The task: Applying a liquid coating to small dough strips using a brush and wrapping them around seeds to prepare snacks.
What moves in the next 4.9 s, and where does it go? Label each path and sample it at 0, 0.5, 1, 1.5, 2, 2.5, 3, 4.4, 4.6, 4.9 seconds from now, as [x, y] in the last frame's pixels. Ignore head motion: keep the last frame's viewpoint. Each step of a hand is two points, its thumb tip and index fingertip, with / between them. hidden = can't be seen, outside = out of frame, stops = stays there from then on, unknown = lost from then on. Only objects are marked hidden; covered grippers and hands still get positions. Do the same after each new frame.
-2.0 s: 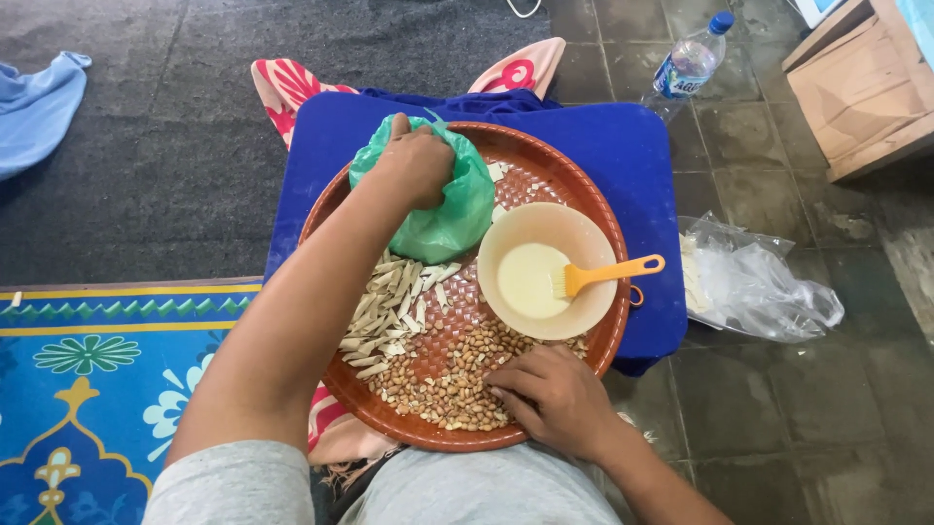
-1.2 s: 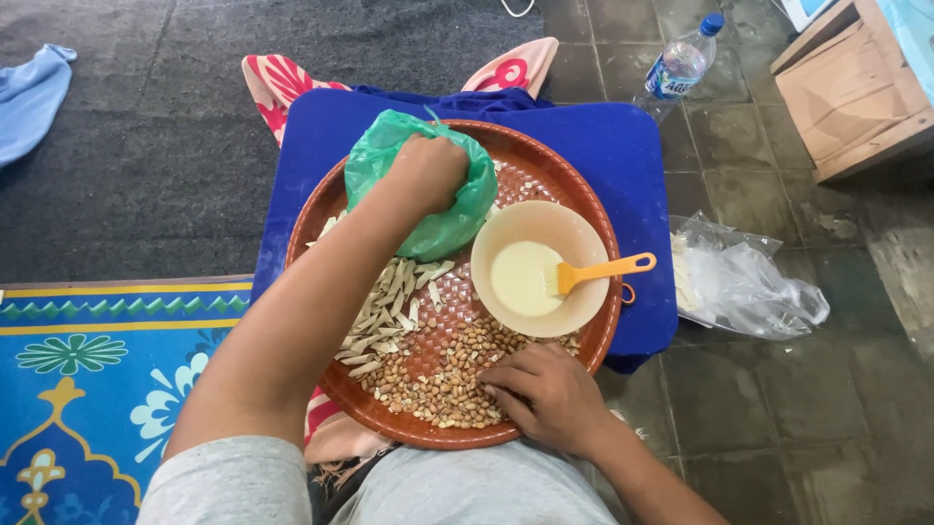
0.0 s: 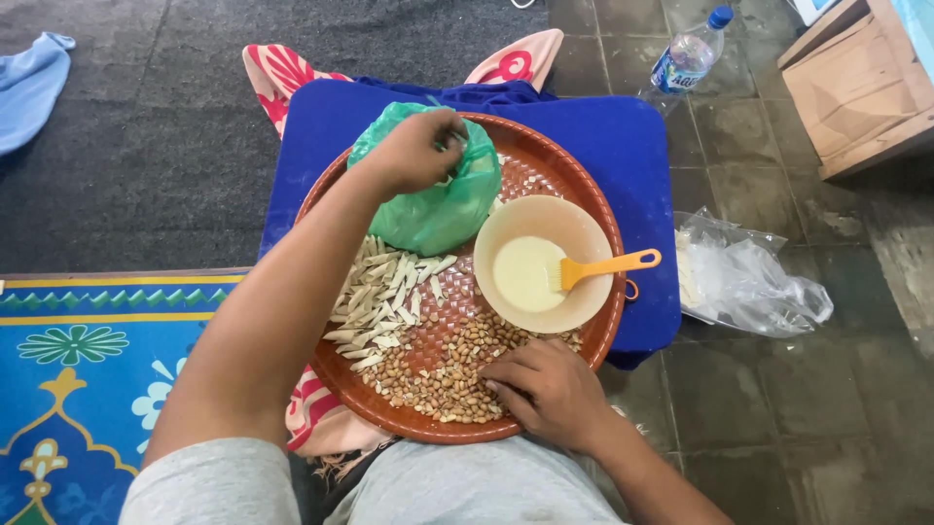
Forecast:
small pale dough square: hidden [427, 142] [439, 157] [445, 171] [435, 215] [422, 274] [499, 306] [521, 302] [521, 306] [506, 294]
left hand: [450, 154]/[463, 144] [423, 141]/[422, 135] [422, 149]/[427, 140] [429, 181]/[439, 176] [419, 145]/[439, 130] [410, 273]/[406, 259] [481, 313]/[480, 300] [512, 328]/[504, 306] [510, 323]/[501, 304] [497, 300]/[490, 281]
right hand: [498, 386]/[487, 374] [494, 388]/[484, 377] [495, 388]/[485, 376] [495, 389]/[487, 379] [497, 389]/[486, 377] [493, 378]/[490, 363] [511, 332]/[517, 319] [529, 317]/[530, 308] [539, 317]/[543, 300] [626, 289]/[642, 272]

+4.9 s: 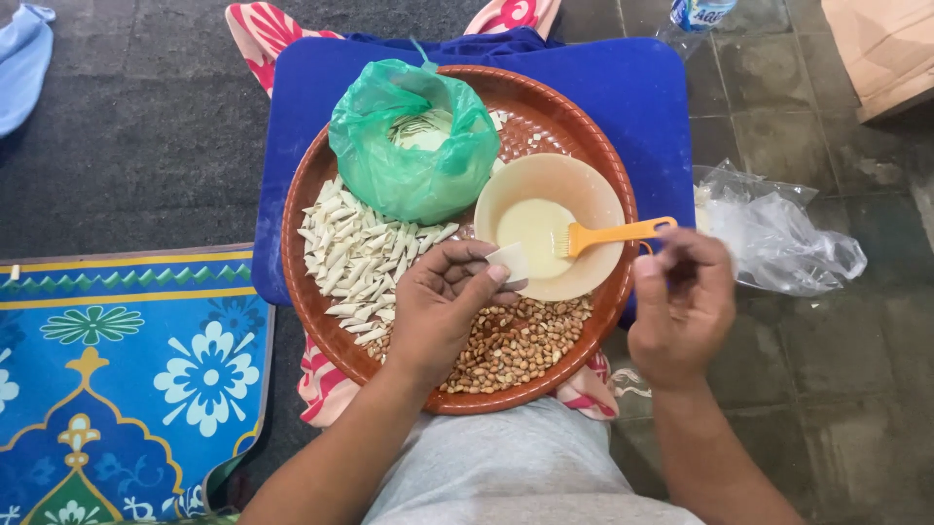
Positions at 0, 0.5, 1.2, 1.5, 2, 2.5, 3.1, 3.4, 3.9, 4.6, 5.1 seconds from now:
orange pastry brush: [611, 233] [611, 233] [611, 233] [611, 233] [576, 234] [605, 237] [600, 253] [599, 255] [613, 253] [589, 256] [621, 259]
small pale dough square: [509, 264] [539, 277] [534, 285] [503, 227] [499, 204] [503, 200] [512, 202] [513, 208] [514, 212] [530, 220] [522, 223]
left hand: [500, 272]/[492, 251] [523, 295]/[514, 264] [531, 305]/[523, 288] [498, 244]/[489, 229] [496, 222]/[490, 210] [501, 218]/[493, 206] [504, 219]/[499, 207] [499, 222]/[498, 208] [503, 226]/[501, 213] [516, 228]/[517, 221] [506, 233]/[502, 221]
right hand: [642, 256]/[661, 237] [540, 297]/[547, 270] [543, 297]/[542, 276] [662, 222]/[712, 188] [586, 231]/[575, 223] [634, 247]/[612, 235] [629, 270]/[611, 252] [630, 273]/[612, 255] [647, 276]/[628, 255] [615, 277]/[595, 258] [648, 268]/[622, 254]

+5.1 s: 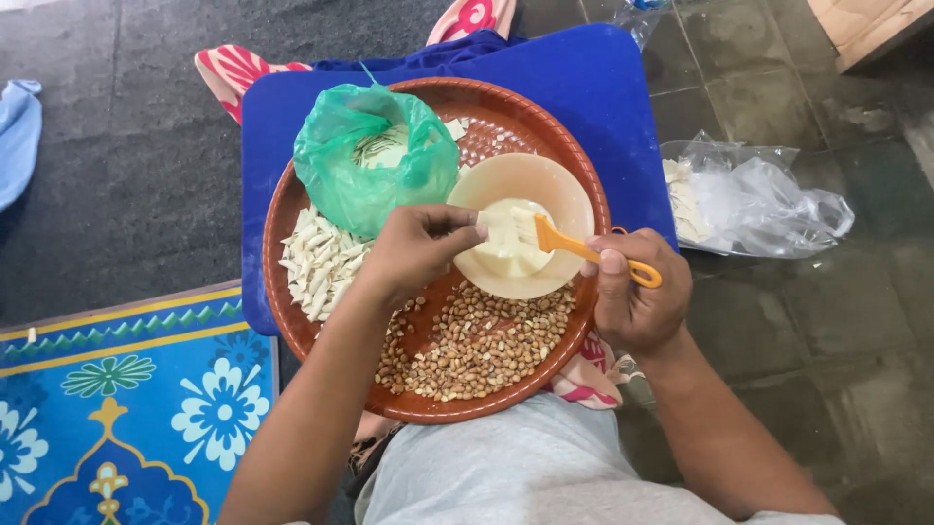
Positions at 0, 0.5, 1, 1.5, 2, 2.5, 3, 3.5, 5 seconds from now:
orange pastry brush: [582, 249] [595, 242] [580, 249] [570, 248] [562, 259] [553, 245] [581, 237] [575, 238] [584, 221]
small pale dough square: [493, 223] [500, 238] [502, 231] [492, 221] [481, 213] [474, 217] [481, 210] [497, 225] [494, 215]
left hand: [477, 236]/[475, 224] [491, 246]/[487, 237] [491, 243]/[490, 235] [483, 230]/[483, 224] [477, 225]/[473, 216] [463, 229]/[462, 217] [468, 215]/[468, 207] [490, 235]/[485, 224] [491, 216]/[498, 204]
right hand: [612, 255]/[587, 243] [635, 255]/[607, 241] [619, 262]/[597, 243] [603, 273]/[592, 256] [592, 278]/[583, 265] [576, 252]/[563, 246] [610, 237]/[590, 233] [604, 243]/[585, 236] [614, 244]/[611, 229]

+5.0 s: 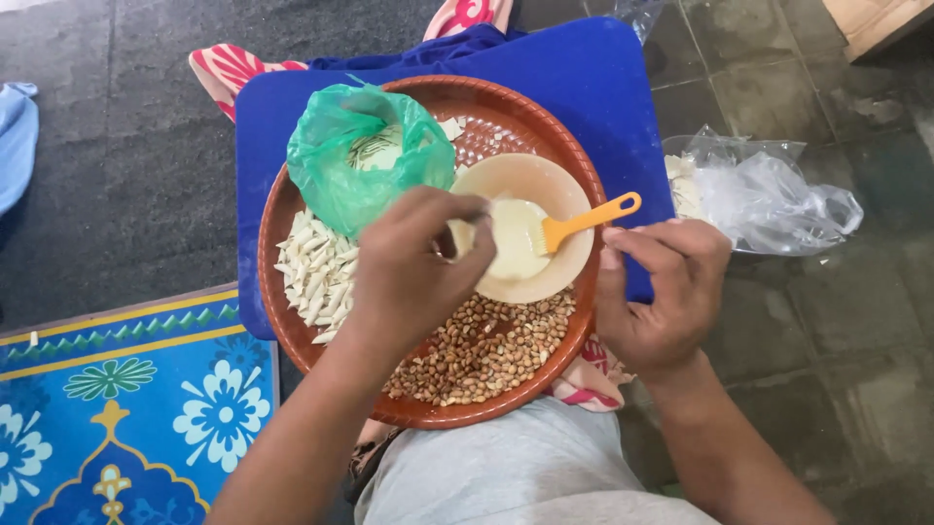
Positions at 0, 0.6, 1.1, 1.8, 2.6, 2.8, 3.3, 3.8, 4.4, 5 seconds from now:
small pale dough square: [486, 216] [509, 203] [525, 253] [515, 259] [513, 262] [515, 272] [514, 265] [497, 257] stops
left hand: [483, 217]/[490, 205] [500, 219]/[500, 210] [515, 261]/[509, 253] [505, 276]/[506, 267] [508, 281]/[508, 270] [507, 280]/[509, 269] [503, 279]/[505, 271] [490, 277]/[493, 270] [488, 277]/[488, 271] [497, 283]/[489, 270]
right hand: [609, 243]/[605, 228] [638, 255]/[632, 259] [558, 265]/[555, 262] [512, 277]/[511, 267] [516, 269]/[513, 264] [522, 268]/[520, 264] [536, 262]/[519, 268] [506, 284]/[494, 262] [499, 276]/[506, 272] [502, 271]/[504, 268]

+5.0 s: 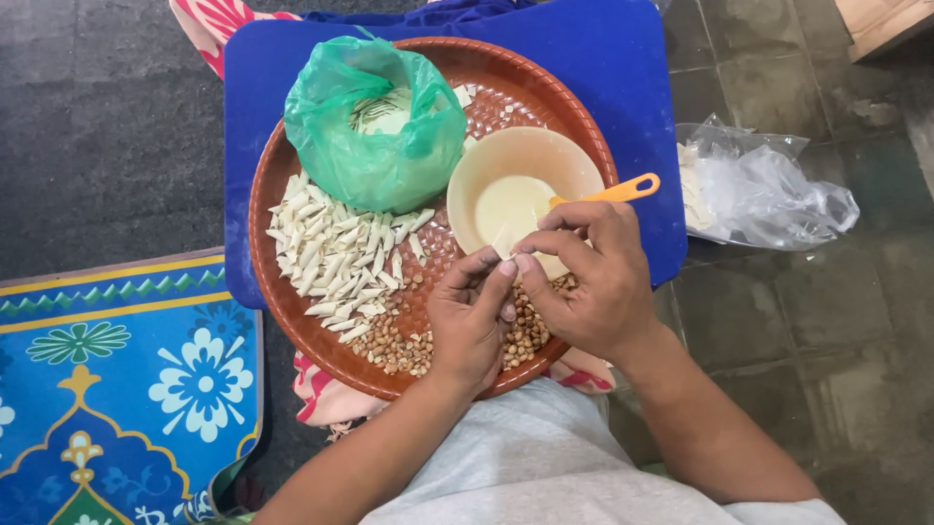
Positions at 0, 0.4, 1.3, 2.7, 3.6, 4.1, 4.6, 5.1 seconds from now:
small pale dough square: [506, 244] [510, 244] [515, 257] [517, 273] [513, 256] stops
left hand: [506, 267]/[499, 253] [506, 268]/[506, 253] [514, 268]/[510, 262] [525, 279]/[510, 281] [512, 267]/[488, 254] [519, 269]/[490, 252] [517, 265]/[503, 264] [511, 262]/[484, 258]
right hand: [522, 255]/[524, 252] [525, 255]/[522, 253] [533, 255]/[527, 258] [549, 266]/[525, 273] [545, 272]/[524, 255] [536, 264]/[533, 255] [536, 263]/[533, 253] [528, 268]/[527, 254]

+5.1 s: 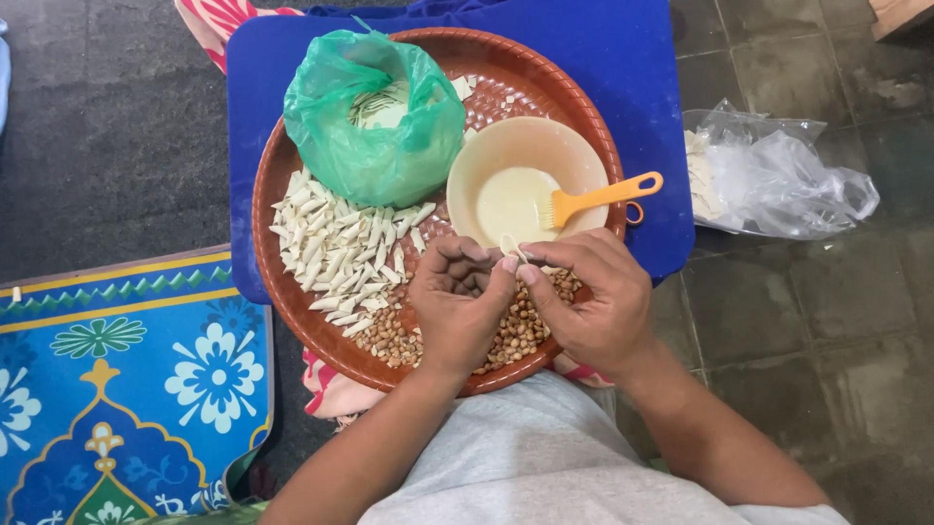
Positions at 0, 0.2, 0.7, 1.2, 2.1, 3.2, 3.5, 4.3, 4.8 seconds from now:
small pale dough square: [512, 249] [511, 250] [512, 252] [525, 259] [520, 257] [511, 194] [522, 174] [538, 174] [551, 189]
left hand: [509, 259]/[483, 256] [511, 260]/[474, 259] [514, 262]/[460, 259] [528, 271]/[468, 262] [516, 267]/[469, 260] [512, 207]/[439, 186] [514, 199]/[448, 176] [534, 185]/[471, 178] [551, 199]/[491, 192]
right hand: [524, 266]/[523, 253] [523, 265]/[521, 254] [527, 263]/[528, 254] [544, 268]/[536, 257] [558, 278]/[529, 260] [547, 256]/[559, 207] [529, 274]/[589, 189] [524, 268]/[553, 189] [543, 256]/[561, 193]

